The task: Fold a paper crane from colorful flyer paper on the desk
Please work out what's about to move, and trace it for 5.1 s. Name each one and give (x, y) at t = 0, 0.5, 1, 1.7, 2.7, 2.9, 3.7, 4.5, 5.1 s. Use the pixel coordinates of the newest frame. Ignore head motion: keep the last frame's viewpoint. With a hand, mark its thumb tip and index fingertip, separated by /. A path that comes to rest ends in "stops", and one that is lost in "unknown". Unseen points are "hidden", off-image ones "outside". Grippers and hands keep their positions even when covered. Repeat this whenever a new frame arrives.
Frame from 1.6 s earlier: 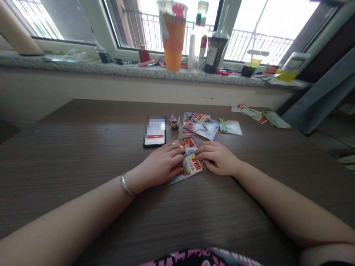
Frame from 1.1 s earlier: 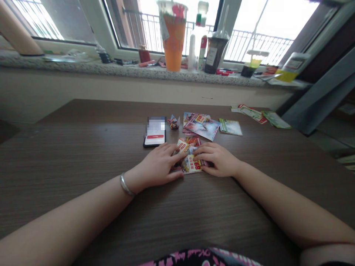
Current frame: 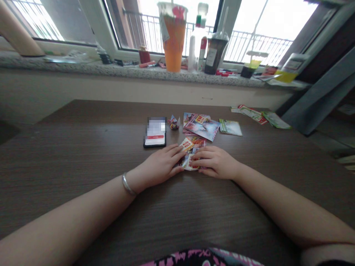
colorful folded flyer paper: (192, 154) (194, 152) (197, 150) stops
left hand: (184, 169)/(189, 152) (184, 167)/(188, 162) (180, 161)/(185, 160) (183, 167)/(192, 161) (184, 170)/(192, 160) (184, 176)/(195, 162) (184, 178)/(198, 165) (183, 174)/(194, 167) (184, 173)/(194, 169)
right hand: (199, 172)/(190, 166) (200, 165)/(196, 166) (203, 155)/(205, 162) (203, 152)/(203, 153) (203, 149)/(205, 151) (204, 148)/(206, 151) (201, 154)/(198, 149) (198, 157)/(199, 159) (197, 157)/(200, 156)

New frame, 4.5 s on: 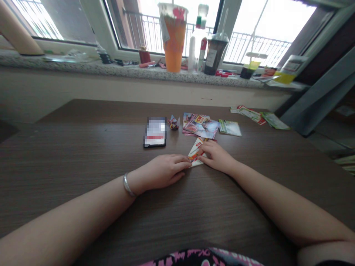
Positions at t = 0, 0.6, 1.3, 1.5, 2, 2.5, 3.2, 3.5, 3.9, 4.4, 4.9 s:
colorful folded flyer paper: (198, 151) (198, 152) (198, 152) (198, 152) (204, 153) (211, 150) (211, 151) (211, 151) (211, 151) (209, 150) (203, 150)
left hand: (183, 173)/(194, 167) (184, 172)/(194, 168) (184, 171)/(188, 171) (184, 172)/(184, 171) (182, 171)/(193, 165) (182, 170)/(192, 165) (182, 169)/(190, 166) (184, 169)/(193, 165) (183, 170)/(191, 166) (181, 166)/(184, 165) (183, 166)/(186, 164)
right hand: (198, 157)/(199, 158) (197, 156)/(199, 156) (198, 155)/(200, 155) (197, 155)/(200, 155) (205, 153)/(208, 155) (193, 161)/(197, 161) (195, 161)/(198, 161) (194, 160)/(197, 161) (194, 160)/(200, 160) (194, 160)/(198, 161) (191, 166)/(195, 164)

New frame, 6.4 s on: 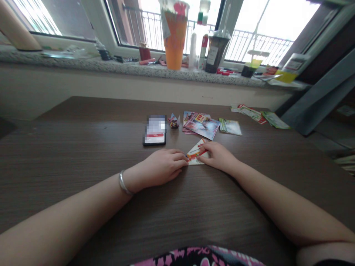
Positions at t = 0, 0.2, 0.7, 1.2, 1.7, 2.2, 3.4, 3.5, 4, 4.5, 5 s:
left hand: (181, 169)/(189, 167) (182, 169)/(189, 167) (186, 174)/(196, 164) (185, 174)/(194, 164) (184, 171)/(191, 167) (174, 170)/(183, 174) (180, 170)/(186, 169) (181, 170)/(185, 169) (181, 169)/(184, 170) (180, 170)/(184, 170) (180, 170)/(182, 172)
right hand: (197, 158)/(200, 156) (197, 157)/(201, 155) (199, 152)/(201, 150) (196, 162)/(191, 163) (196, 162)/(191, 164) (199, 163)/(194, 165) (195, 165)/(191, 164) (196, 163)/(193, 163) (199, 162)/(199, 163) (205, 159)/(205, 160) (211, 156)/(211, 160)

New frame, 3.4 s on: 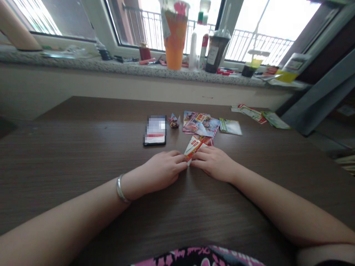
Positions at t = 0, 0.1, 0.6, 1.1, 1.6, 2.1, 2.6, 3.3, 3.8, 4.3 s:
colorful folded flyer paper: (196, 148) (196, 148) (196, 149) (196, 150) (197, 151) (197, 151) (198, 151) (186, 155) stops
left hand: (180, 171)/(186, 170) (180, 171)/(185, 171) (180, 171)/(184, 172) (180, 171)/(184, 171) (180, 171)/(182, 174) (179, 171)/(181, 174) (180, 171)/(181, 172) (184, 166)/(187, 158) (183, 182)/(187, 155) (185, 181)/(187, 155)
right hand: (195, 166)/(190, 165) (196, 165)/(193, 164) (198, 164)/(199, 164) (204, 161)/(204, 161) (211, 158)/(211, 161) (215, 157)/(216, 161) (216, 155)/(216, 157) (198, 160)/(194, 150) (197, 162)/(192, 146) (197, 161)/(191, 143)

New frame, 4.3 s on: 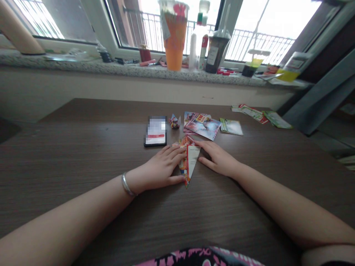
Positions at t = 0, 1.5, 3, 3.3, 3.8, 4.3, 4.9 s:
left hand: (187, 181)/(188, 155) (186, 170)/(189, 159) (180, 160)/(179, 150) (178, 160)/(182, 148) (168, 159)/(170, 157) stops
right hand: (199, 160)/(192, 143) (198, 167)/(190, 151) (205, 161)/(200, 156) (208, 162)/(200, 155) (209, 160)/(198, 156) (206, 158)/(199, 155) (205, 156)/(203, 155)

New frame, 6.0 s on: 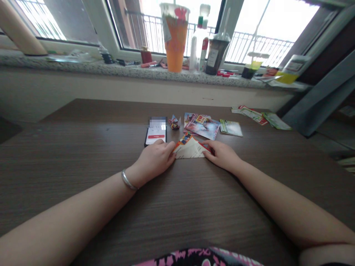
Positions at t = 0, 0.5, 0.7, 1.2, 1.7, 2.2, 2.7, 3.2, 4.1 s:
colorful folded flyer paper: (190, 147) (189, 148) (189, 148) (190, 146) (190, 149) (190, 155) (190, 154) (189, 153) (187, 149)
left hand: (175, 153)/(172, 152) (174, 152)/(170, 153) (173, 152)/(169, 152) (175, 151)/(173, 148) (177, 155)/(178, 156) (176, 160)/(177, 161) (182, 171)/(183, 166) (185, 177)/(185, 171) (186, 165)/(182, 167)
right hand: (205, 153)/(200, 145) (203, 152)/(200, 146) (203, 152)/(199, 146) (206, 150)/(201, 145) (205, 155)/(202, 154) (201, 168)/(200, 162) (201, 168)/(201, 164) (201, 166)/(197, 165) (198, 166)/(198, 167)

